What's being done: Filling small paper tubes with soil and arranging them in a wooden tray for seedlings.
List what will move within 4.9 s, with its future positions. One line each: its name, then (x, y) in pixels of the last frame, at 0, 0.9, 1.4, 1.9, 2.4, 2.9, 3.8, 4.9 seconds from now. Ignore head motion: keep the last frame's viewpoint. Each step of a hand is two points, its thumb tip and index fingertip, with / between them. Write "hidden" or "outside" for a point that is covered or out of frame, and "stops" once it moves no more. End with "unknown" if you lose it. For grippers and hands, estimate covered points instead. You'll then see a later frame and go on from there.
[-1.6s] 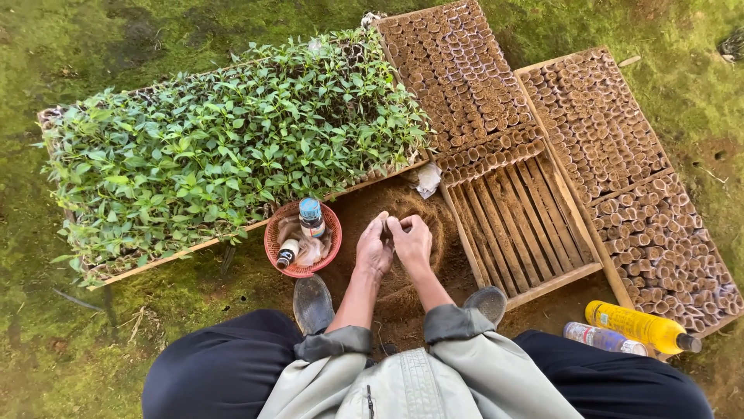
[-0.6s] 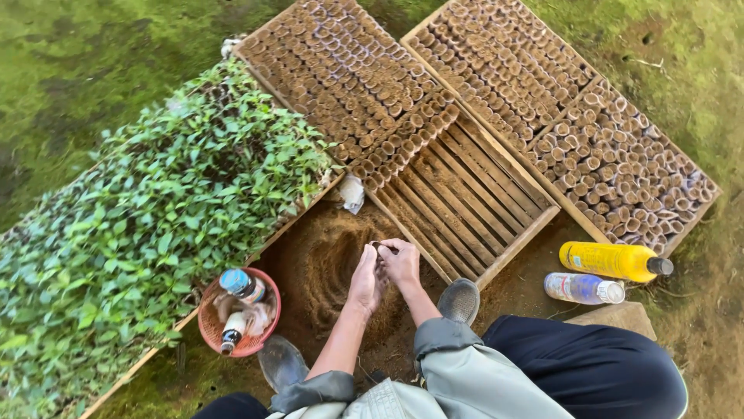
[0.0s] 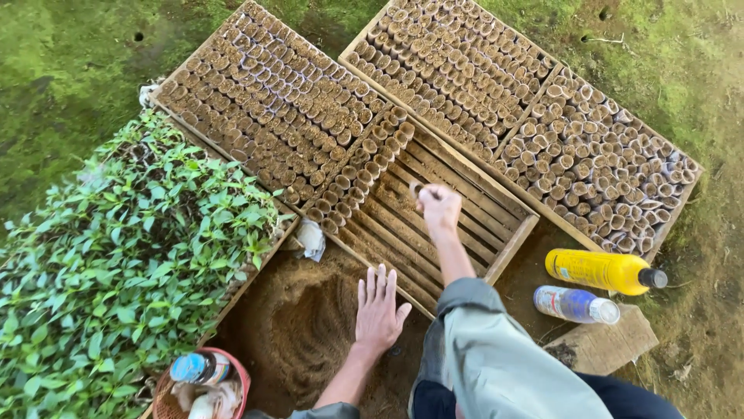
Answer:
soil-filled small tube: (417, 190) (411, 115) (409, 113) (412, 116) (411, 117) (417, 120) stops
bundle of white tube sleeves: (310, 239) (310, 239) (310, 239) (310, 239) (310, 239) (310, 239) (328, 239) (316, 336)
left hand: (407, 303)/(389, 270) (414, 293)/(391, 254) (415, 295)/(391, 253) (416, 297)/(393, 253) (415, 298)/(392, 252) (393, 284)/(383, 260) (310, 341)/(312, 330) (300, 349)/(305, 350)
right hand: (422, 196)/(416, 194) (409, 110)/(407, 113) (408, 112)/(408, 111) (411, 114)/(412, 115) (408, 112)/(411, 117) (374, 176)/(372, 173) (328, 257)/(330, 258) (310, 374)/(317, 372)

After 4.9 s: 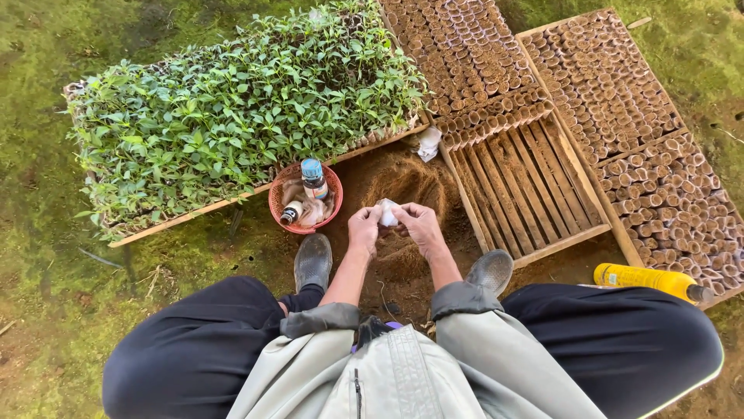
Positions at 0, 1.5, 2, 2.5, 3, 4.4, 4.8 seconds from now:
bundle of white tube sleeves: (387, 212) (429, 125) (433, 136) stops
short wooden stick: (410, 140) (410, 140) (417, 134) (427, 130) stops
left hand: (378, 205)/(380, 210) (373, 193)/(380, 200) (373, 194)/(380, 201) (373, 195)/(378, 202) (368, 193)/(374, 200) (376, 201)/(382, 189) (396, 203)/(383, 193)
right hand: (393, 209)/(395, 214) (410, 135)/(418, 135) (425, 133)/(425, 141) (439, 142)/(437, 152) (408, 198)/(406, 201) (392, 198)/(392, 201) (389, 200)/(387, 202)

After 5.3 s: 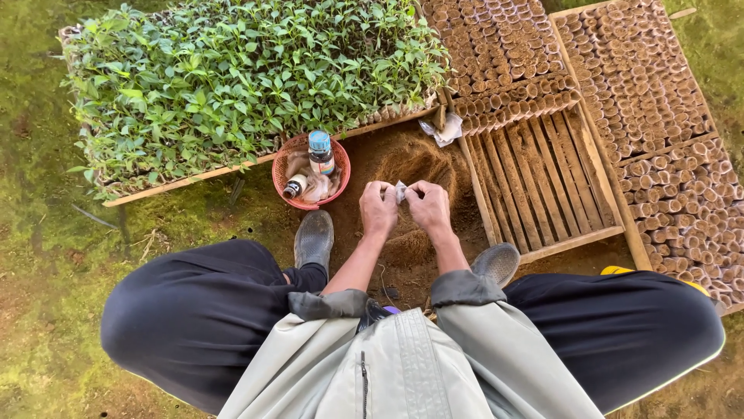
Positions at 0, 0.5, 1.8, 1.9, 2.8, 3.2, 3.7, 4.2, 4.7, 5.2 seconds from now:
small translucent tube sleeve: (400, 192) (403, 186) (420, 193) (422, 189) (418, 193) (406, 199) (392, 201) (404, 202) (415, 204) (419, 203)
left hand: (391, 189)/(393, 193) (393, 186)/(400, 189) (405, 189)/(405, 196) (407, 187)/(404, 193) (419, 195)/(413, 192) (402, 199)/(404, 202) (386, 201)/(388, 201) (398, 202)/(399, 202) (409, 203)/(411, 207) (411, 201)/(414, 204)
right hand: (407, 192)/(405, 194) (409, 191)/(406, 191) (428, 195)/(428, 192) (430, 192)/(430, 191) (423, 197)/(421, 194) (415, 200)/(416, 197) (403, 235)/(400, 225) (411, 202)/(414, 205) (424, 200)/(424, 202) (421, 201)/(418, 193)

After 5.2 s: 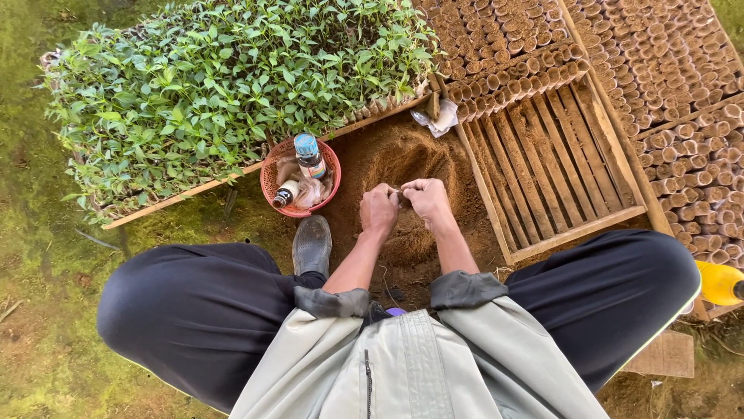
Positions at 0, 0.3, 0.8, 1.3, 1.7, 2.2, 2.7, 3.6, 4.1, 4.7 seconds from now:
small translucent tube sleeve: (400, 197) (400, 197) (401, 195) (400, 200) (390, 205) (378, 197) (379, 195) (385, 195) (380, 195) (379, 191)
left hand: (393, 195)/(397, 198) (392, 195)/(396, 196) (394, 195)/(398, 195) (392, 195)/(395, 195) (384, 198)/(393, 206) (370, 184)/(374, 186) (373, 181)/(374, 183) (380, 185)/(384, 182) (370, 184)/(378, 184) (367, 183)/(376, 184)
right hand: (401, 194)/(398, 187) (403, 199)/(396, 189) (405, 203)/(396, 192) (401, 206)/(399, 201) (397, 201)/(395, 197) (397, 190)/(397, 184) (382, 194)/(387, 188) (382, 196)/(394, 175) (394, 190)/(400, 172) (397, 225)/(396, 223)

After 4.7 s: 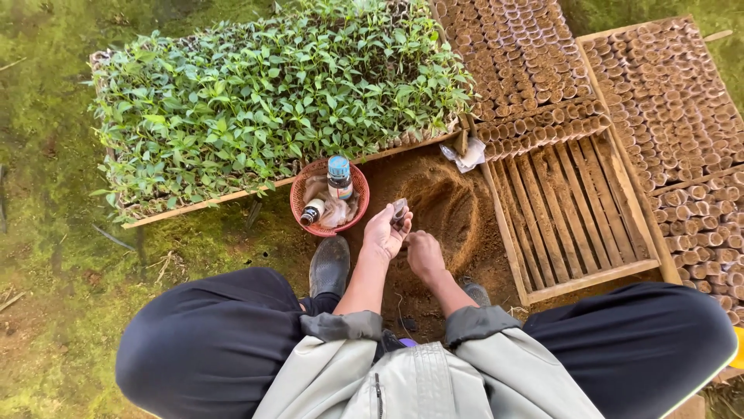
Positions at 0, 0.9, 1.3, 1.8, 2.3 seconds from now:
small translucent tube sleeve: (399, 213) (410, 225) stops
left hand: (388, 203)/(397, 205) (403, 207)/(410, 208) stops
right hand: (410, 247)/(410, 245) (414, 217)/(423, 220) (430, 216)/(429, 211) (426, 224)/(419, 217) (426, 222)/(420, 212)

